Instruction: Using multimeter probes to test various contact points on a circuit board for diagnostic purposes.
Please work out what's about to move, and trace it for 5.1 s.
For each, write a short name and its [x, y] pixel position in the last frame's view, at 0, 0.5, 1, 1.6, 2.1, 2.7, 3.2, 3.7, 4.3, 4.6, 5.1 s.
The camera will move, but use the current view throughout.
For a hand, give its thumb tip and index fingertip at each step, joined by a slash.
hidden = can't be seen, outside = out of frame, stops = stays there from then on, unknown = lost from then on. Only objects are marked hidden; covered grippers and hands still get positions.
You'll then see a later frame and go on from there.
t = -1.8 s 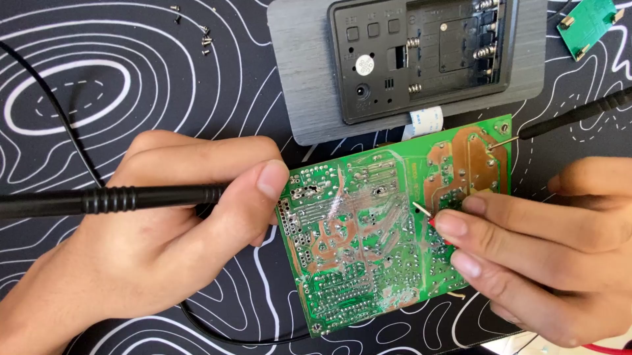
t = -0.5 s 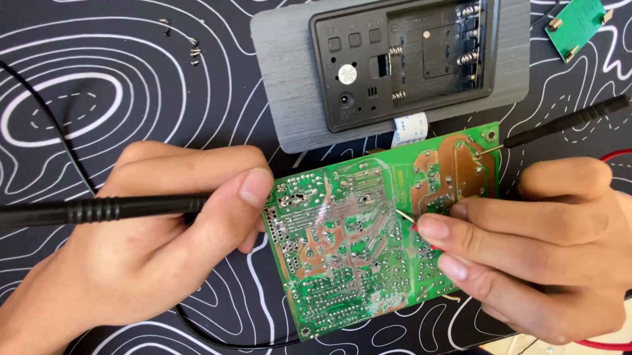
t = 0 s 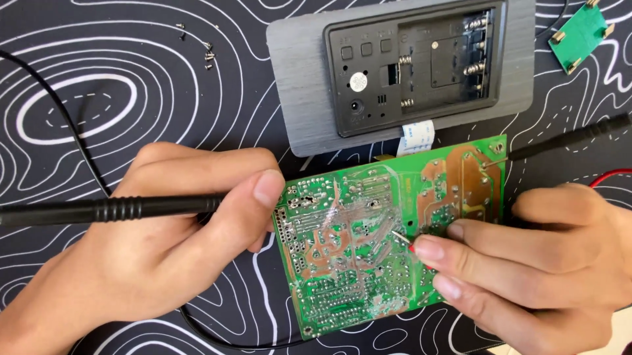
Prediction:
red multimeter probe: [414, 248] [430, 229] [423, 247] [407, 244] [415, 244] [416, 230] [399, 227] [383, 226] [391, 237] [390, 239] [386, 225]
black multimeter probe: [123, 208] [124, 210] [130, 209] [125, 210] [133, 210] [142, 209] [149, 204] [170, 192] stops
large green circuit board: [393, 235] [394, 233] [394, 235] [389, 238] [384, 244] [383, 247] [382, 254] [366, 269] stops
left hand: [270, 180]/[239, 245] [273, 180]/[240, 242] [272, 180]/[241, 246] [272, 181]/[233, 242] [273, 183]/[221, 239] [274, 187]/[222, 240] [274, 186]/[220, 236] [270, 181]/[226, 240] [274, 179]/[215, 235] [270, 177]/[218, 236] [271, 180]/[221, 236]
right hand: [462, 279]/[455, 284] [487, 283]/[464, 267] [473, 281]/[462, 284] [459, 280]/[437, 275] [483, 314]/[430, 261] [496, 313]/[437, 249] [473, 307]/[419, 239] [454, 338]/[398, 243] [470, 344]/[411, 257] [469, 338]/[408, 257] [455, 326]/[403, 242]

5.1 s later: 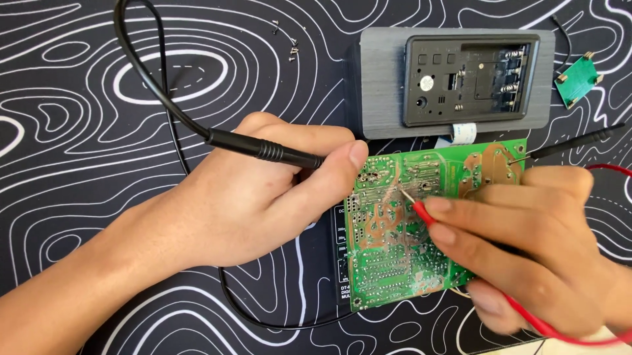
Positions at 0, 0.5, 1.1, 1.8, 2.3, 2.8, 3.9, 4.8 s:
red multimeter probe: [423, 213] [421, 210] [418, 208] [426, 232] [416, 207] [426, 227] [414, 208] [414, 204]
black multimeter probe: [270, 151] [268, 153] [263, 154] [257, 154] [257, 150] stops
left hand: [360, 150]/[303, 197] [361, 151]/[304, 198] [361, 154]/[303, 198] [358, 151]/[303, 196] [358, 150]/[301, 195] [358, 148]/[312, 208] [360, 148]/[320, 213] [357, 149]/[316, 207]
right hand: [485, 298]/[437, 228] [478, 292]/[436, 224] [473, 290]/[428, 225] [496, 315]/[445, 253] [471, 289]/[433, 222] [495, 308]/[446, 244] [464, 270]/[429, 224] [463, 272]/[428, 220]

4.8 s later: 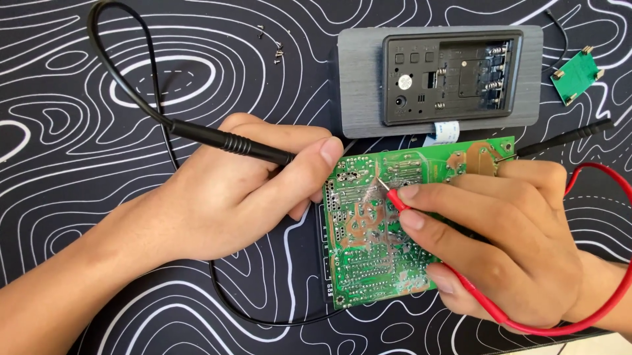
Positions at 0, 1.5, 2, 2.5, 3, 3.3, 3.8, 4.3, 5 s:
red multimeter probe: [398, 201] [412, 235] [403, 233] [392, 228] [392, 223] [394, 217] [397, 219] [394, 238] [458, 234]
right hand: [445, 268]/[412, 217] [470, 310]/[428, 254] [465, 310]/[422, 249] [451, 293]/[408, 245] [447, 291]/[407, 238] [449, 289]/[411, 235] [451, 289]/[412, 234] [466, 309]/[415, 252] [551, 292]/[470, 238]

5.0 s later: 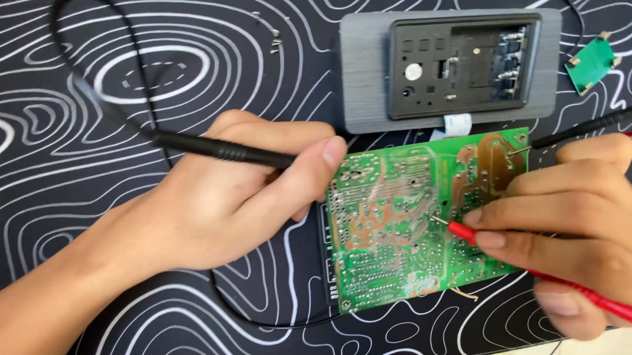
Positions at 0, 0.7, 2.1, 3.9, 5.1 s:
red multimeter probe: [464, 233] [516, 230] [450, 294] [413, 292] [403, 292]
black multimeter probe: [230, 151] [216, 148] [228, 132] hidden [236, 151]
large green circuit board: [431, 219] [440, 213] [438, 227] hidden [440, 228]
left hand: [336, 147]/[291, 206] [334, 144]/[300, 212] [345, 133]/[313, 202] unknown
right hand: [564, 296]/[477, 237] [617, 281]/[527, 235] [476, 317]/[469, 316] [459, 312]/[429, 310] [446, 311]/[423, 306]

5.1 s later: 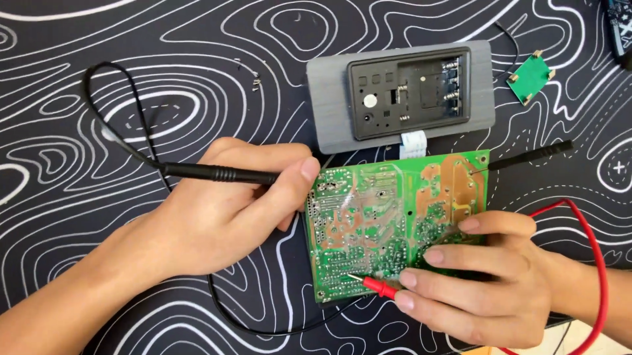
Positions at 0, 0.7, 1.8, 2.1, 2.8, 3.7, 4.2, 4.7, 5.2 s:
red multimeter probe: [383, 289] [432, 274] [436, 209] [427, 210] [430, 215] [420, 207] [419, 210] [419, 212] [432, 201]
right hand: [422, 302]/[402, 300] [486, 307]/[450, 281] [517, 286]/[460, 225] [482, 288]/[443, 232] [479, 297]/[434, 236] [455, 284]/[422, 235] [441, 299]/[421, 235] [431, 304]/[421, 238] [480, 268]/[448, 216]

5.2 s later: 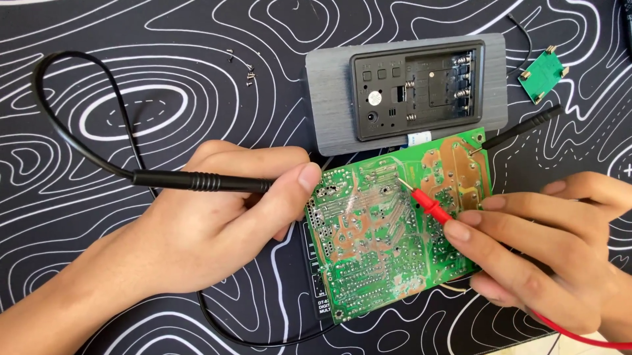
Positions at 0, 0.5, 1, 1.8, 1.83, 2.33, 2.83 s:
red multimeter probe: [436, 210] [416, 205] [408, 207] [456, 222] [453, 221] [430, 204] [435, 196]
black multimeter probe: [205, 181] [204, 184] [217, 181] [188, 200] [189, 203] [236, 178] [229, 179]
large green circuit board: [404, 223] [397, 222] [400, 216] [351, 220] [348, 219] [411, 213] [416, 207]
left hand: [312, 172]/[272, 228] [310, 172]/[275, 232] [311, 174]/[282, 228] [304, 176]/[278, 240] [303, 177]/[276, 241] [323, 173]/[286, 222] [270, 253]/[162, 287]
right hand: [486, 283]/[451, 226] [434, 290]/[425, 226] [433, 305]/[418, 225] [512, 335]/[453, 241] [508, 334]/[450, 243] [463, 296]/[436, 222] [476, 282]/[445, 214]

